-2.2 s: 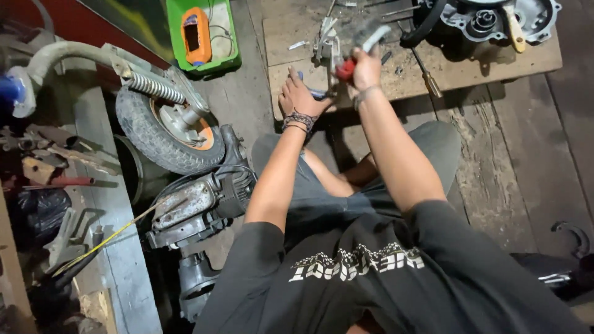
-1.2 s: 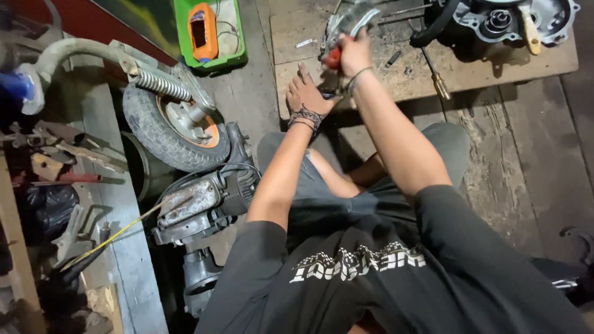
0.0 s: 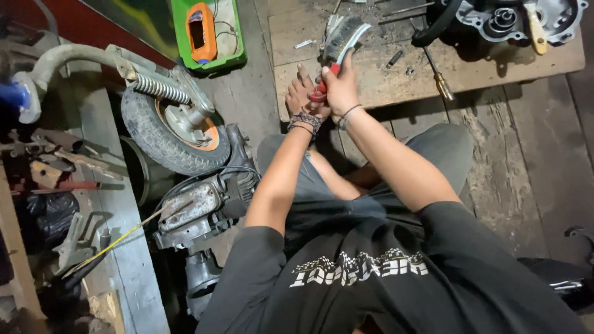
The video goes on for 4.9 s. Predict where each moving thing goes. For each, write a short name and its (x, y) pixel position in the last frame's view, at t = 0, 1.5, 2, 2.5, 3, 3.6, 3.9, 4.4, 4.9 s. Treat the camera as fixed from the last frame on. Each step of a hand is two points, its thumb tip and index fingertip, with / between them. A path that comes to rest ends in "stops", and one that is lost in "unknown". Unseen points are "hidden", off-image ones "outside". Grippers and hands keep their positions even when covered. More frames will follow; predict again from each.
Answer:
red-handled wire brush: (336, 58) (344, 52) (347, 46) (345, 55) (343, 54) (346, 57) (342, 62) (348, 53) (340, 60)
left hand: (332, 99)/(298, 65) (334, 98)/(301, 70) (341, 100)/(297, 69) (319, 88)/(298, 65) (330, 92)/(298, 69) (336, 99)/(298, 67) (321, 93)/(299, 65) (337, 101)/(297, 71) (321, 96)/(298, 65)
right hand: (330, 62)/(345, 37) (334, 65)/(357, 39) (337, 58)/(359, 31) (335, 69)/(349, 39) (334, 65)/(354, 38) (338, 67)/(349, 37) (334, 85)/(346, 46) (340, 71)/(354, 38) (332, 77)/(350, 40)

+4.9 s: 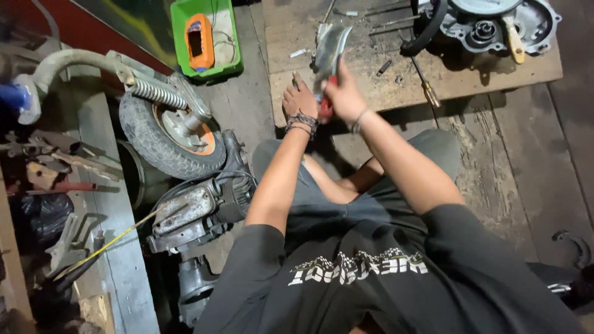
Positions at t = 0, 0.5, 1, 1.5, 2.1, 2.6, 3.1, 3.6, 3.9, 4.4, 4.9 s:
red-handled wire brush: (333, 67) (343, 69) (338, 74) (350, 62) (348, 71) stops
screwdriver with amber handle: (423, 81) (423, 81) (423, 81) (423, 81) (423, 81) (420, 90) (411, 122) (356, 124) (345, 109) (329, 108) (341, 85)
metal brake pedal assembly: (320, 50) (323, 52) (323, 53) (328, 63) (327, 63) (326, 68) (323, 67) (330, 66) stops
left hand: (316, 102)/(293, 72) (326, 100)/(292, 72) (330, 100)/(290, 72) (332, 102)/(290, 74) (330, 101)/(288, 71) (328, 102)/(287, 73) (326, 100)/(284, 72) (334, 108)/(297, 78) (335, 106)/(301, 84) stops
right hand: (326, 82)/(342, 48) (337, 84)/(350, 53) (336, 93)/(345, 59) (351, 91)/(357, 60) (384, 86)/(400, 81) (424, 93)/(431, 88) (424, 123)/(414, 117) (369, 109)/(360, 98) (363, 103)/(359, 95) (348, 107)/(351, 96) (368, 62)/(370, 66)

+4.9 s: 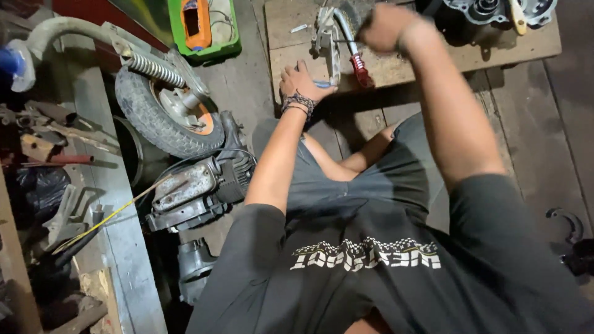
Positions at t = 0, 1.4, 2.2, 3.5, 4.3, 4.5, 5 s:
screwdriver with amber handle: (353, 41) (355, 51) (333, 81) (380, 88) (393, 15) (396, 22) (402, 40)
left hand: (333, 88)/(298, 62) (333, 87)/(296, 61) (330, 87)/(293, 60) (330, 88)/(291, 61) (320, 88)/(282, 50) (323, 87)/(285, 48) (320, 96)/(284, 56)
right hand: (372, 37)/(373, 42) (375, 71)/(369, 59) (331, 100)/(337, 78) (376, 106)/(385, 86) (392, 38)/(400, 28) (375, 14)/(379, 1) outside

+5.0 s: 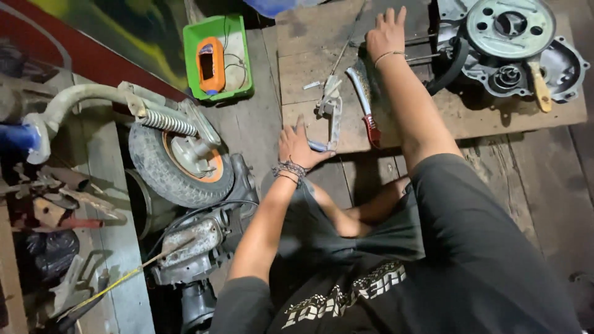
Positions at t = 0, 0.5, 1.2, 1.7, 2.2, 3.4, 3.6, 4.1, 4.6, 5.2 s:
screwdriver with amber handle: (412, 141) (412, 160) stops
small thin metal scraper: hidden (386, 61) (349, 118) (342, 113) (341, 114) (343, 116) (336, 110) (339, 107) stops
right hand: (373, 33)/(378, 31) (382, 67)/(388, 52) (358, 120)/(357, 115) (351, 112)/(360, 99) (347, 115)/(345, 107) (352, 113)/(349, 110) (346, 114)/(340, 111) (358, 102)/(362, 102) (353, 101)/(354, 92) (337, 91)/(340, 89)

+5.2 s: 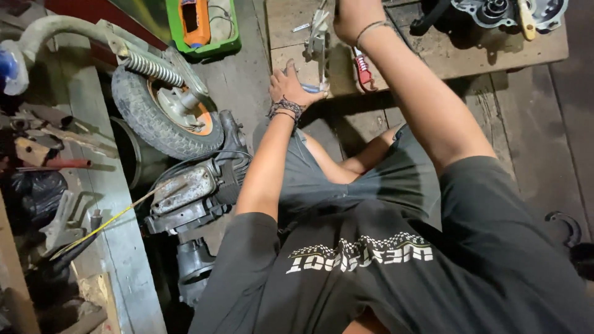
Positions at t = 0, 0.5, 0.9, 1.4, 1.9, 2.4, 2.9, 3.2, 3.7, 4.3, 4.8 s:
right hand: (330, 26)/(333, 25) (337, 34)/(340, 29) (341, 26)/(343, 15) (329, 29)/(332, 30) (335, 48)/(342, 44) (340, 36)/(341, 40) (338, 44)/(340, 42) (339, 37)/(344, 39) (343, 31)/(344, 41) (337, 28)/(345, 33) (333, 30)/(338, 33)

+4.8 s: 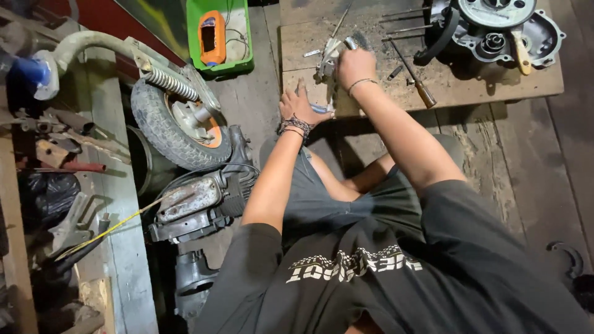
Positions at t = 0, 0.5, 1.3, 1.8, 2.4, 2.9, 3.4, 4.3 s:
small thin metal scraper: (339, 57) (338, 53) hidden hidden (341, 73) (340, 79) (339, 85) (341, 88)
right hand: (343, 59)/(347, 61) (342, 60)/(349, 62) (343, 61)/(352, 64) (344, 61)/(347, 65) (347, 73)/(352, 77) (339, 75)/(343, 82) (345, 84)/(353, 88) (345, 89)/(348, 91)

